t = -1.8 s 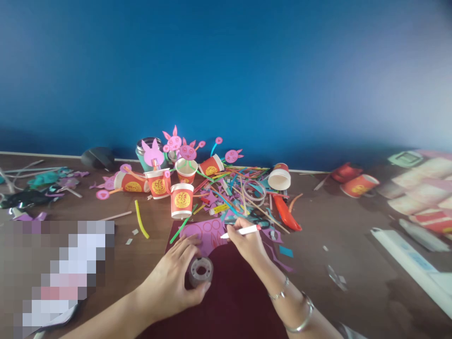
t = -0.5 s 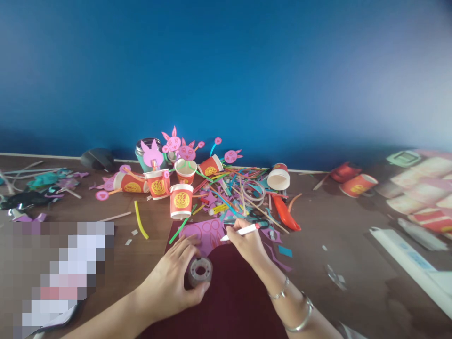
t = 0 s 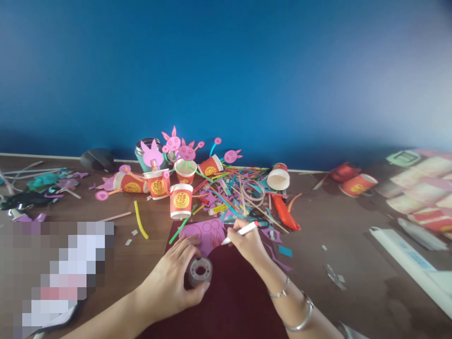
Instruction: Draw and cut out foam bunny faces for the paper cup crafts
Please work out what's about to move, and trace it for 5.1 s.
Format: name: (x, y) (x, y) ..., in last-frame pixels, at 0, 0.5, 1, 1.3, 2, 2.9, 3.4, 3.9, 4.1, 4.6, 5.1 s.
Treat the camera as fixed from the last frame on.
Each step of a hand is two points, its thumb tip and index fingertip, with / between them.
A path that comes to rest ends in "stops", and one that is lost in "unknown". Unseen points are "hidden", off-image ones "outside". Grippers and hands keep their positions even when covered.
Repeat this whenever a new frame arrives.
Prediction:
white marker with red end: (242, 232) (242, 231) (258, 224) (253, 227) (233, 225) stops
clear tape roll: (200, 271) (200, 272) (198, 250) (192, 256) (179, 251) stops
left hand: (199, 281)/(202, 263) (199, 279)/(203, 261) (196, 254)/(196, 237) (182, 258)/(191, 234) (226, 281)/(219, 250) stops
right hand: (228, 229)/(236, 239) (229, 228)/(237, 237) (246, 212)/(249, 223) (242, 214)/(239, 226) (218, 218)/(225, 227) (215, 219)/(223, 228) (215, 222)/(223, 229) (216, 220)/(223, 228) stops

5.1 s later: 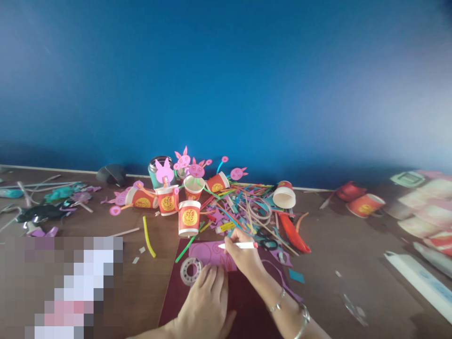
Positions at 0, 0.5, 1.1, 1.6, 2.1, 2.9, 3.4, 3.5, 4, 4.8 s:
white marker with red end: (239, 246) (238, 245) (238, 245) (237, 244) (237, 244) (249, 242) (244, 245) stops
right hand: (226, 238)/(232, 247) (225, 238)/(232, 247) (225, 238)/(231, 247) (224, 238)/(230, 247) (223, 238)/(230, 247) (234, 232)/(241, 245) (232, 239)/(238, 248) (231, 239)/(237, 248) (229, 239)/(236, 249) (232, 239)/(238, 247)

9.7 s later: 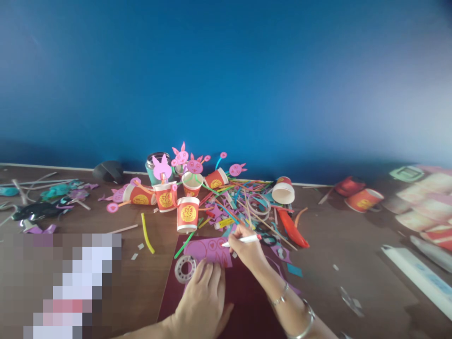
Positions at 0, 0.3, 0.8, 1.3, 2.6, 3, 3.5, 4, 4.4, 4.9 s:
white marker with red end: (242, 241) (242, 241) (241, 240) (239, 242) (239, 243) (237, 244) (248, 240) (231, 245) stops
clear tape roll: (186, 269) (186, 269) (186, 269) (191, 268) (191, 268) (194, 266) (184, 268) stops
pink foam sheet: (208, 252) (208, 252) (208, 252) (213, 252) (213, 253) (214, 252) (222, 254) stops
left hand: (234, 302)/(224, 270) (234, 302)/(225, 270) (234, 302)/(224, 269) (235, 305)/(230, 272) (237, 303)/(230, 273) (236, 303)/(235, 269) (234, 300)/(222, 270) stops
right hand: (230, 237)/(235, 244) (231, 238)/(236, 244) (228, 235)/(235, 244) (226, 236)/(234, 245) (227, 240)/(234, 246) (224, 235)/(227, 242) (232, 229)/(237, 238) (217, 239)/(223, 247) stops

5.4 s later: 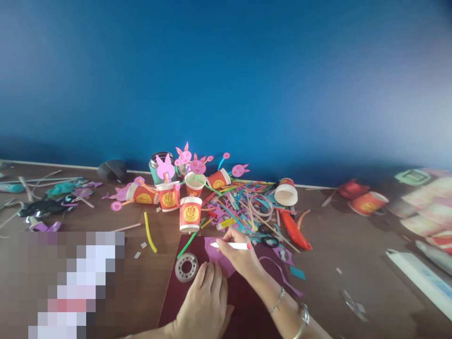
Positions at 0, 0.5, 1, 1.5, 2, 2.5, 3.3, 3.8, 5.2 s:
white marker with red end: (232, 245) (235, 246) (236, 247) (236, 247) (234, 248) (245, 242) (239, 243) stops
right hand: (218, 240)/(226, 247) (221, 238)/(228, 246) (224, 241)/(230, 247) (224, 243)/(229, 250) (219, 242)/(226, 250) (231, 233)/(238, 244) (226, 237)/(232, 246) stops

